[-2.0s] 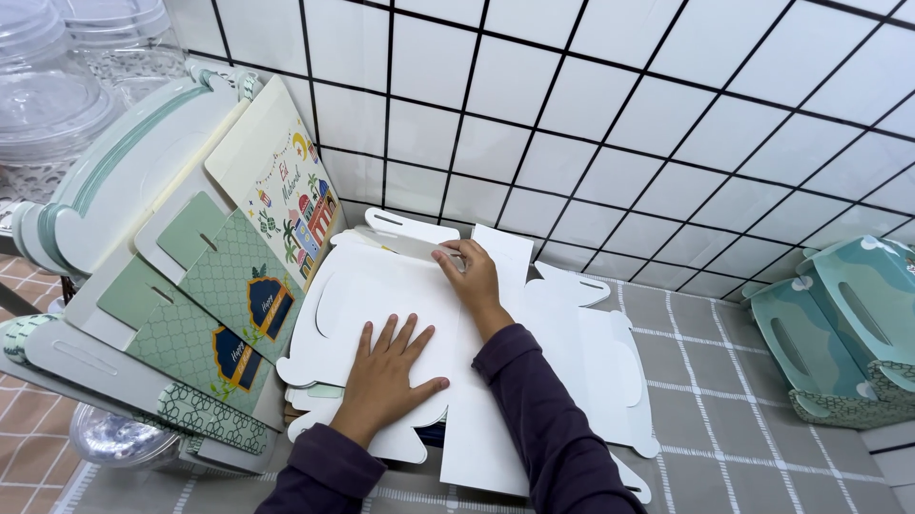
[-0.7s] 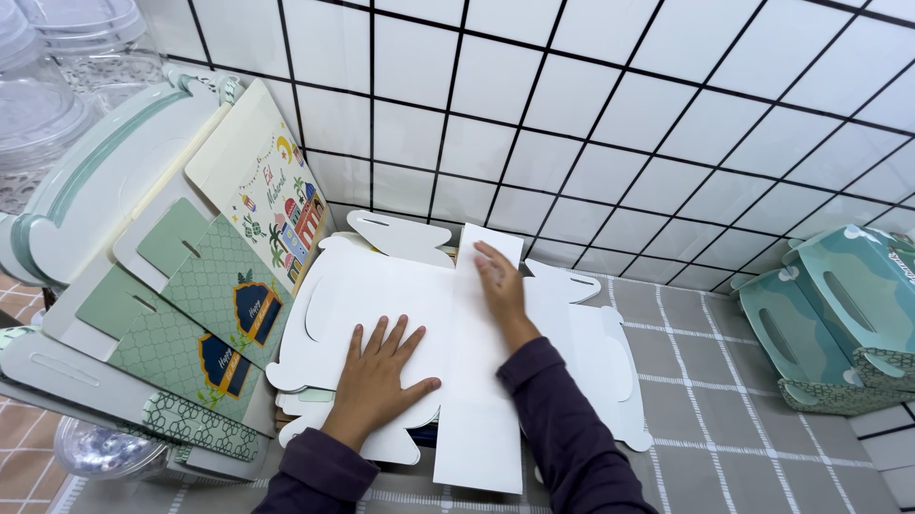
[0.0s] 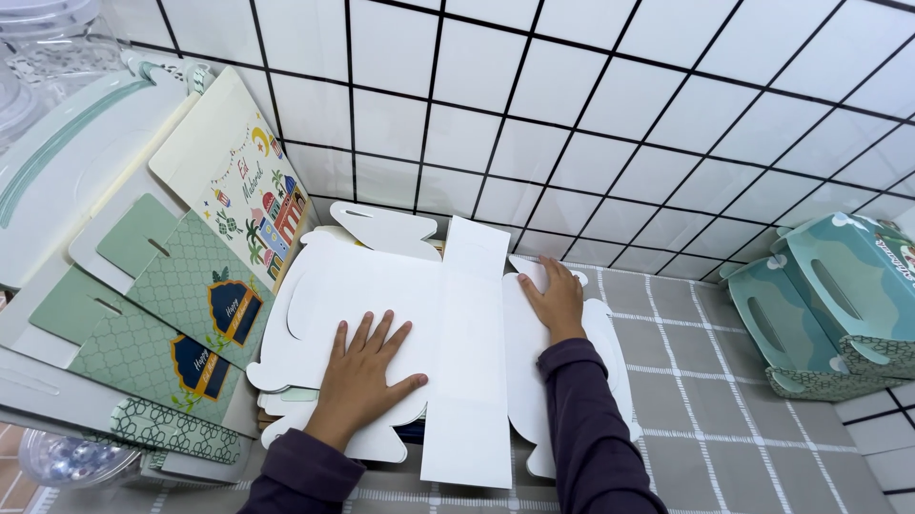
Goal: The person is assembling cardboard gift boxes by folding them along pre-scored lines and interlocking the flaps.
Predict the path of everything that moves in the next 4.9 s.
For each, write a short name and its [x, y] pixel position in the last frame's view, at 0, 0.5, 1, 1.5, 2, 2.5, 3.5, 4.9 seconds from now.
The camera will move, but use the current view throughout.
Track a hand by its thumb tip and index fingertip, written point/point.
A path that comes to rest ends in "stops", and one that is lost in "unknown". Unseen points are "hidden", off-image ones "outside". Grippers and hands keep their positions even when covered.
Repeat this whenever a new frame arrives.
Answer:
left hand: [426, 376]/[408, 322] [425, 377]/[408, 322] [423, 377]/[407, 323] [423, 378]/[408, 323] [423, 379]/[408, 324] [423, 379]/[407, 324] [424, 378]/[407, 324] [414, 373]/[398, 372]
right hand: [522, 275]/[540, 256] [543, 269]/[560, 257] [546, 280]/[558, 283] [541, 288]/[558, 298] [545, 287]/[572, 264] [487, 403]/[485, 346] [485, 423]/[470, 413] [544, 362]/[556, 337]

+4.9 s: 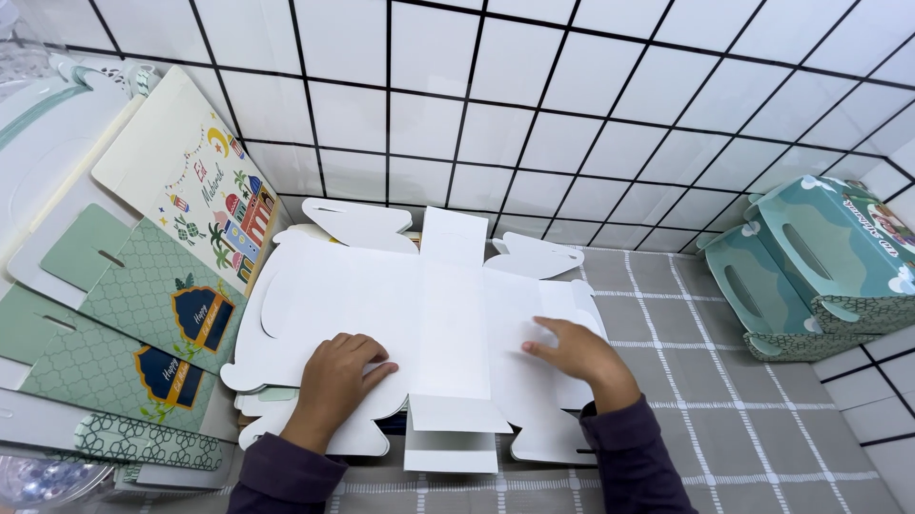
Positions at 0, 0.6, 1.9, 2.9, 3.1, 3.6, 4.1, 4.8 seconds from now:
left hand: [395, 365]/[378, 365] [368, 475]/[391, 366] [369, 367]/[362, 349] [369, 368]/[359, 341] [369, 367]/[359, 340] [308, 331]/[284, 299] [303, 327]/[274, 298] [299, 326]/[283, 305]
right hand: [524, 345]/[536, 318] [571, 329]/[598, 321] [503, 394]/[515, 347] [551, 391]/[542, 373] [547, 381]/[557, 361] [600, 344]/[619, 350] [594, 351]/[611, 354] [599, 352]/[603, 345]

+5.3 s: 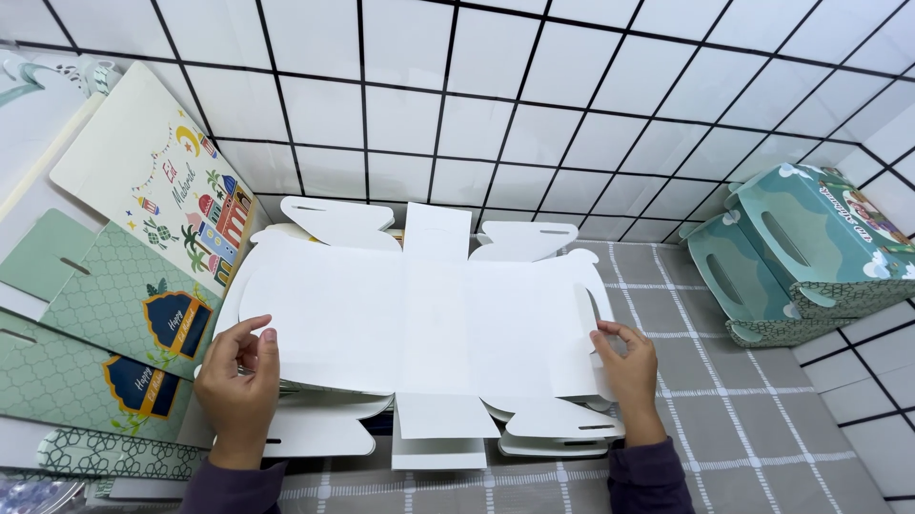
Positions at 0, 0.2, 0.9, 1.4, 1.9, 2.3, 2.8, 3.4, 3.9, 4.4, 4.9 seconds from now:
left hand: [267, 333]/[267, 322] [268, 332]/[266, 320] [274, 331]/[273, 317] [283, 328]/[273, 305] [277, 323]/[218, 294] [258, 323]/[216, 297] [276, 326]/[239, 305] [255, 320]/[232, 303] [239, 323]/[218, 297] [312, 372]/[256, 316] [265, 373]/[270, 369]
right hand: [596, 334]/[597, 326] [605, 332]/[622, 310] [653, 338]/[587, 296] [621, 368]/[572, 303] [534, 457]/[588, 352] [489, 423]/[578, 366] [486, 439]/[578, 362] [488, 412]/[588, 353] [489, 416]/[581, 356] stops

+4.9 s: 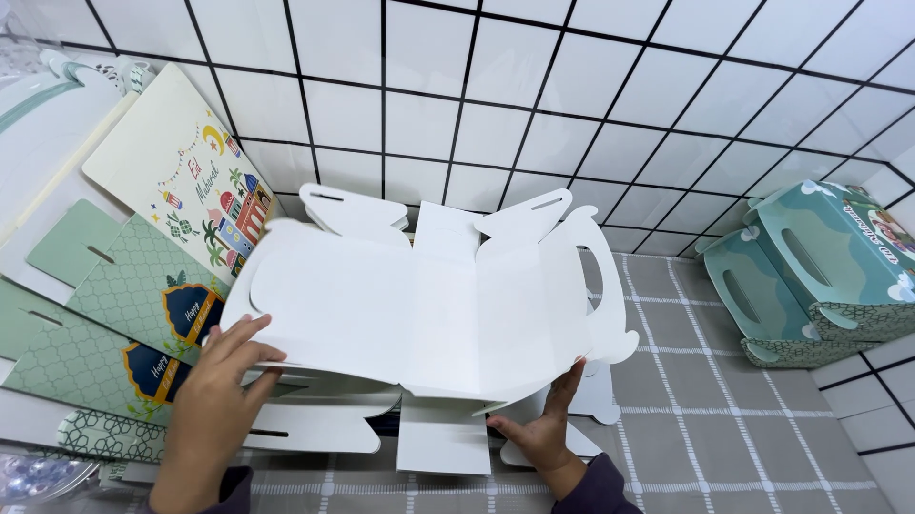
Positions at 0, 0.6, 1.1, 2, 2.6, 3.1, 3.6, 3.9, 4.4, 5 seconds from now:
teal cardboard gift box with white inside: [442, 314] [447, 304] [447, 304] [468, 303] [458, 291] [461, 259] [462, 257] [472, 255] [474, 252] [471, 242]
left hand: [273, 370]/[278, 365] [359, 369]/[306, 300] [289, 278]/[292, 239] [346, 403]/[401, 312] [411, 361]/[325, 273] [429, 309]/[338, 242] [426, 304]/[363, 252] [442, 311]/[399, 241] [443, 317]/[421, 245] [449, 328]/[452, 253]
right hand: [491, 421]/[584, 363] [489, 422]/[580, 364] [490, 423]/[578, 364] [486, 427]/[557, 363] [490, 410]/[570, 354] [496, 334]/[580, 295] [519, 321]/[598, 296] [512, 319]/[585, 281] [510, 312]/[588, 272] [480, 327]/[526, 267]

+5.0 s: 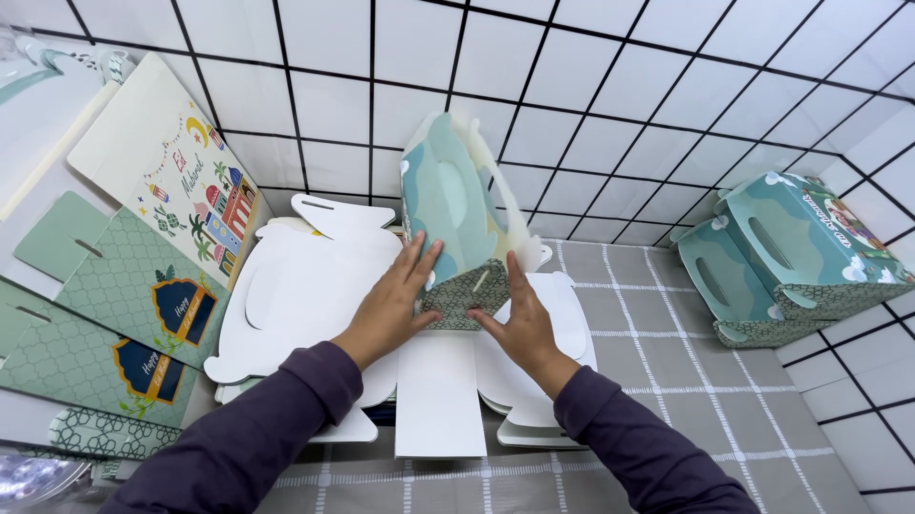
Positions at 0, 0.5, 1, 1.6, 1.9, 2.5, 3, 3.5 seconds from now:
teal cardboard gift box with white inside: [460, 231] [464, 238] [462, 236] [494, 233] [495, 229] [508, 255] [479, 243] [459, 235]
left hand: [440, 316]/[442, 241] [464, 334]/[447, 258] [488, 375]/[489, 297] [414, 231]/[368, 211] [426, 241]/[404, 213] [460, 246]/[452, 247] [483, 314]/[449, 246] [453, 294]/[433, 251]
right hand: [470, 314]/[513, 255] [459, 336]/[548, 262] [491, 307]/[572, 242] [545, 261]/[570, 250] [530, 265]/[571, 247] [561, 235]/[565, 250] [561, 264]/[526, 250] [512, 329]/[533, 272]

